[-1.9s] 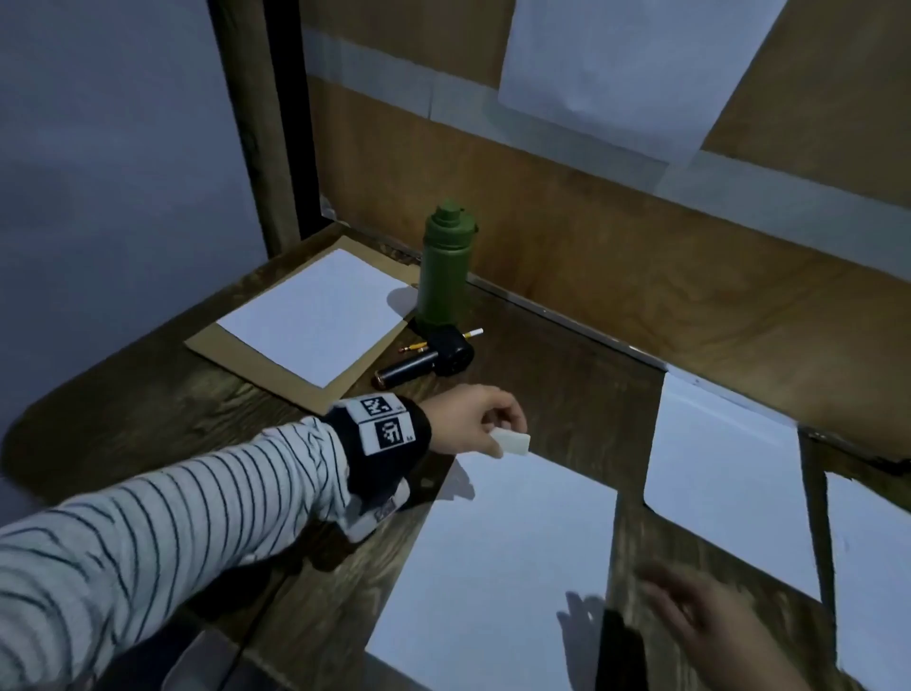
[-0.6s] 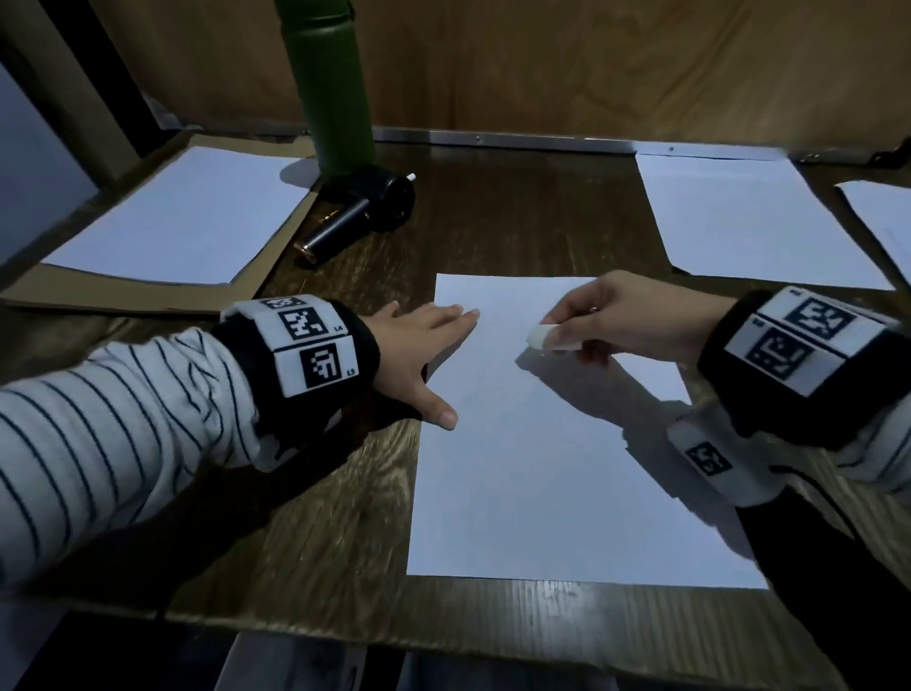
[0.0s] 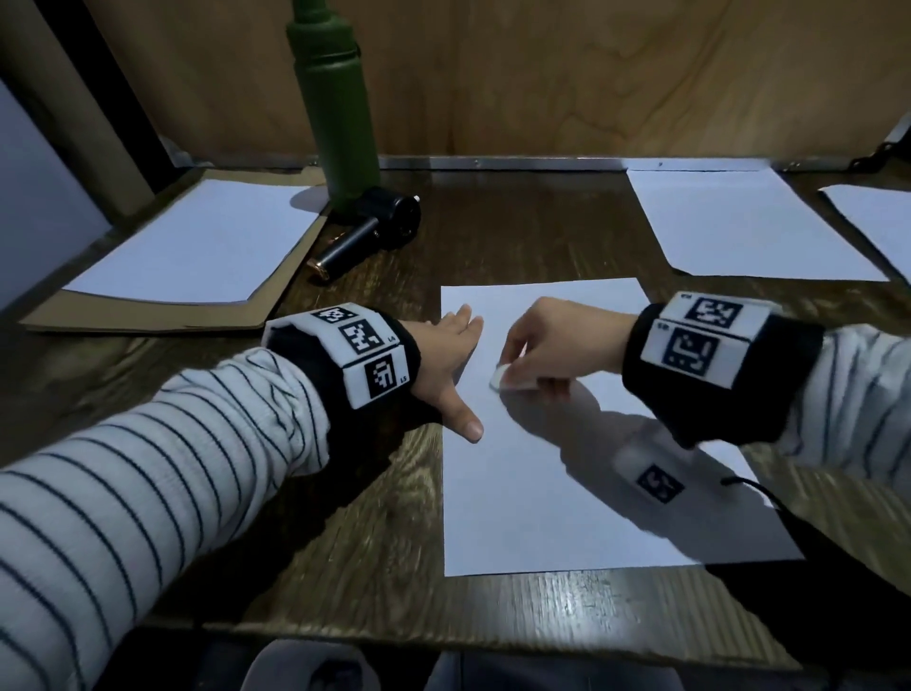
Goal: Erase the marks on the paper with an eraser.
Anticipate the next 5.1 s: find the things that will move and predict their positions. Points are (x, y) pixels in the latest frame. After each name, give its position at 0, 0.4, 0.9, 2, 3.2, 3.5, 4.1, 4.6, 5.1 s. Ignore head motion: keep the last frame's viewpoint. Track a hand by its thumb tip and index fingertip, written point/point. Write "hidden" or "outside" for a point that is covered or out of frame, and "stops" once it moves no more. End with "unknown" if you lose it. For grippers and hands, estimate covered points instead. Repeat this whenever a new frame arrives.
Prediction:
small white eraser: (508, 378) (509, 360) (502, 366) (484, 361) (500, 392) (501, 388) (523, 345) (514, 373) (525, 393)
right hand: (498, 378)/(504, 377) (500, 359)/(498, 356) (504, 366)/(497, 366) (492, 367)/(495, 371) (496, 393)/(500, 389) (494, 388)/(503, 388) (514, 350)/(519, 349) (511, 372)/(503, 374) (511, 396)/(505, 395)

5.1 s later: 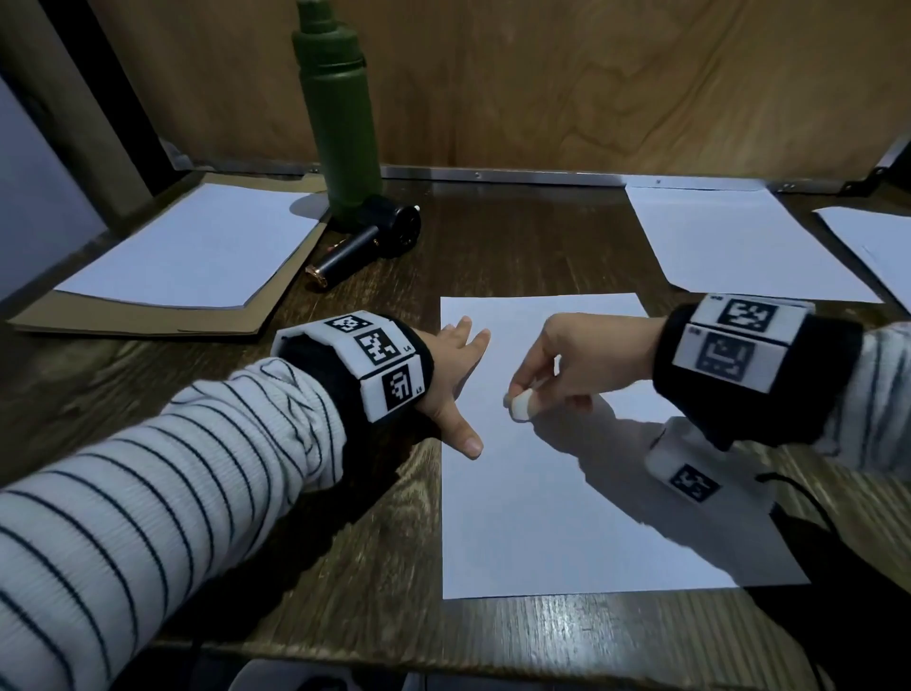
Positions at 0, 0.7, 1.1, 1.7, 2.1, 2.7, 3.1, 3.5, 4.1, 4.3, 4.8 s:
small white eraser: (522, 406) (519, 393) (524, 396) (533, 364) (535, 365) (507, 418) (500, 404) (593, 372) (559, 403) (562, 371) (542, 402)
left hand: (475, 454)/(485, 326) (475, 454)/(489, 327) (476, 453)/(489, 327) (477, 453)/(489, 326) (476, 453)/(488, 325) (477, 453)/(488, 324) (477, 451)/(489, 325) (506, 426)/(488, 343) (533, 450)/(541, 335) stops
right hand: (508, 409)/(502, 407) (509, 393)/(505, 395) (511, 397)/(513, 401) (518, 368)/(522, 367) (521, 368)/(525, 366) (502, 425)/(503, 424) (493, 412)/(494, 405) (584, 372)/(596, 385) (550, 399)/(563, 393) (553, 367)/(563, 368) (534, 402)/(546, 398)

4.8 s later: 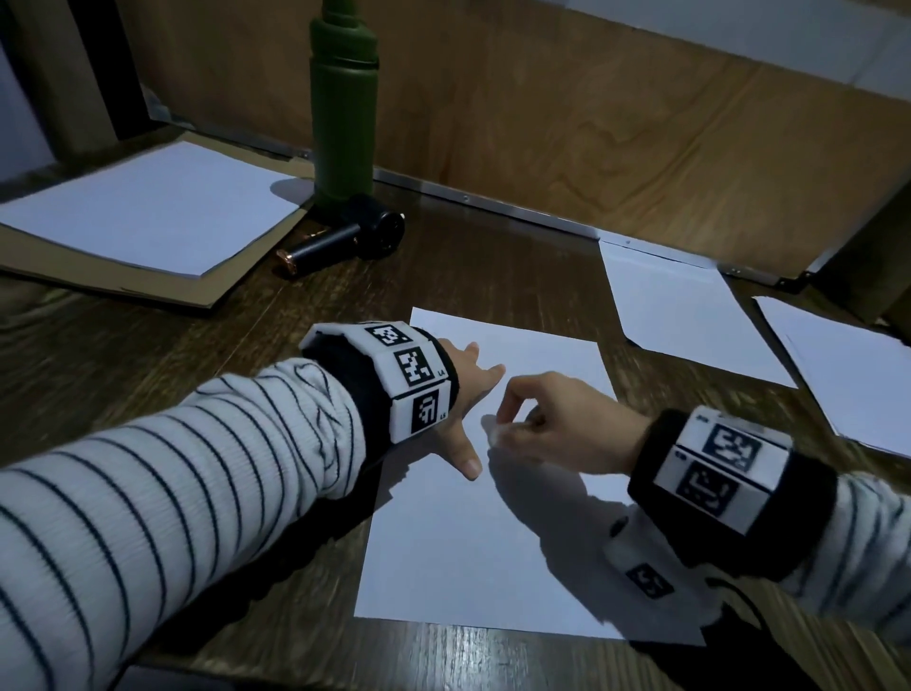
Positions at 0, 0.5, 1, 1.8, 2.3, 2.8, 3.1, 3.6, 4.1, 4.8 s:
small white eraser: (494, 430) (502, 427) (511, 403) (529, 404) (523, 442) (542, 436) (545, 440) (559, 457) (526, 437) (537, 446)
left hand: (475, 473)/(502, 360) (477, 472)/(503, 360) (478, 472)/(505, 361) (478, 474)/(506, 363) (479, 477)/(509, 366) (477, 483)/(517, 372) (476, 483)/(518, 372) (475, 484)/(516, 371) (472, 487)/(519, 375) (472, 487)/(512, 371)
right hand: (487, 429)/(498, 426) (492, 415)/(504, 413) (502, 394)/(511, 397) (519, 403)/(529, 401) (513, 439)/(520, 435) (528, 444)/(535, 438) (537, 446)/(535, 460) (548, 468)/(552, 482) (518, 440)/(505, 436) (533, 454)/(518, 454)

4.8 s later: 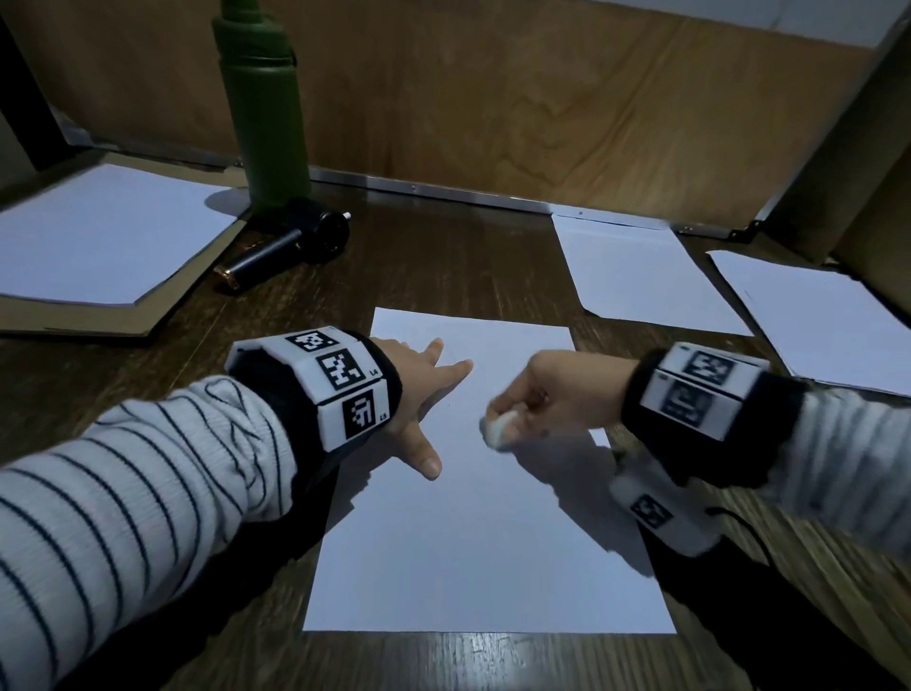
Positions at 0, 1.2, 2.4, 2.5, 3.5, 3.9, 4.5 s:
small white eraser: (500, 429) (501, 380) (499, 407) (487, 376) (482, 375) (504, 377) (579, 374)
left hand: (440, 479)/(471, 358) (440, 479)/(471, 358) (440, 473)/(459, 347) (441, 475)/(460, 349) (438, 477)/(460, 349) (438, 475)/(457, 348) (470, 449)/(431, 397)
right hand: (496, 437)/(483, 440) (499, 378)/(486, 373) (493, 415)/(479, 412) (479, 374)/(472, 370) (467, 371)/(470, 371) (494, 373)/(494, 375) (583, 376)/(566, 372)

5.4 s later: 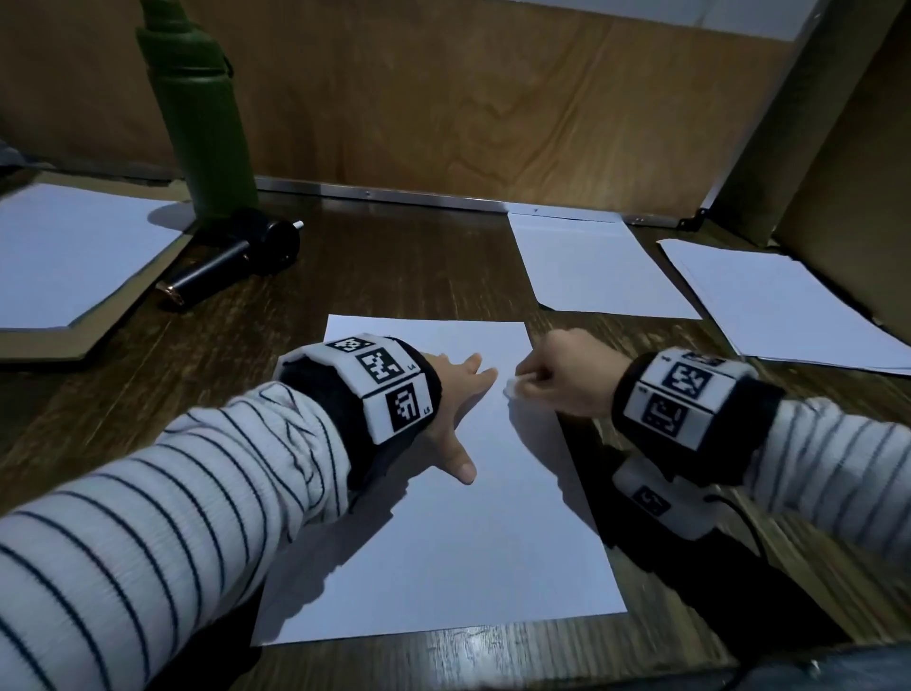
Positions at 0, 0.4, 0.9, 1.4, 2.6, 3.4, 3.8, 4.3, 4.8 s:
small white eraser: (517, 388) (512, 386) (496, 409) (518, 382) (524, 401) (495, 428) (508, 413) (523, 378) (513, 377)
left hand: (473, 478)/(497, 362) (472, 481)/(496, 363) (472, 481)/(496, 363) (472, 479)/(493, 361) (473, 479)/(495, 359) (472, 477)/(492, 360) (470, 476)/(490, 360) (509, 463)/(480, 385) (508, 469)/(505, 355)
right hand: (511, 381)/(549, 402) (514, 375)/(543, 391) (498, 398)/(536, 411) (520, 370)/(544, 393) (528, 394)/(563, 408) (491, 425)/(541, 431) (505, 408)/(549, 423) (508, 378)/(523, 382) (504, 372)/(492, 368)

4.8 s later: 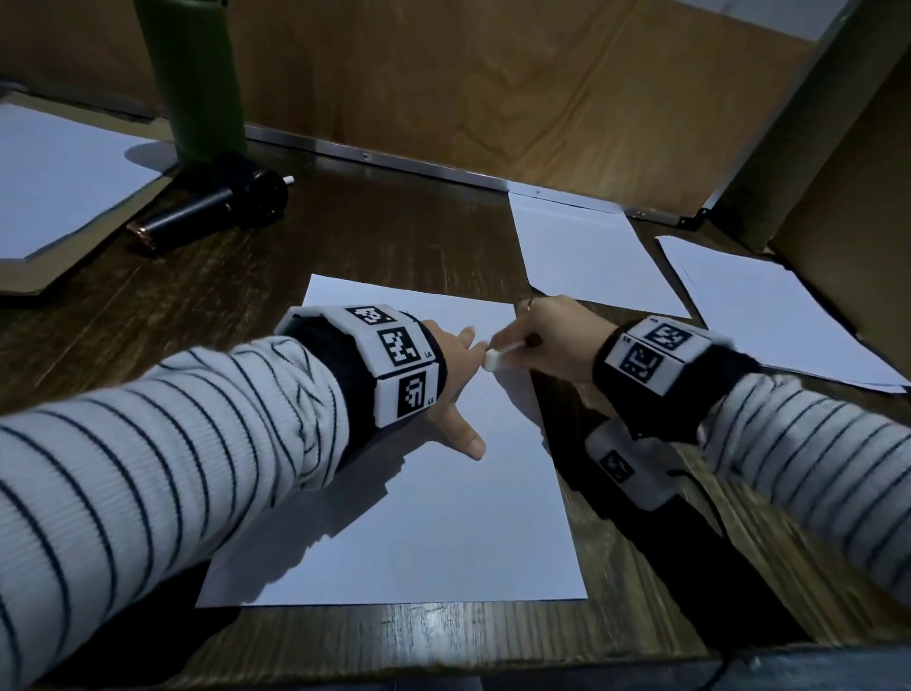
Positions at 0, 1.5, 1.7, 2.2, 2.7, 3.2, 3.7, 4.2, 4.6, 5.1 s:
small white eraser: (497, 358) (498, 360) (540, 438) (528, 378) (524, 393) (531, 377) (480, 411) (534, 377) (516, 375) (566, 312)
left hand: (483, 449)/(491, 335) (482, 455)/(493, 337) (483, 455)/(491, 334) (484, 453)/(491, 336) (481, 453)/(491, 337) (480, 455)/(491, 337) (480, 450)/(493, 336) (480, 453)/(491, 334) (481, 454)/(490, 335) (455, 410)/(456, 345)
right hand: (488, 351)/(477, 347) (493, 354)/(480, 360) (522, 438)/(514, 440) (526, 367)/(543, 398) (523, 388)/(529, 414) (530, 374)/(547, 394) (489, 402)/(515, 422) (536, 368)/(549, 390) (513, 367)/(532, 389) (556, 292)/(552, 325)

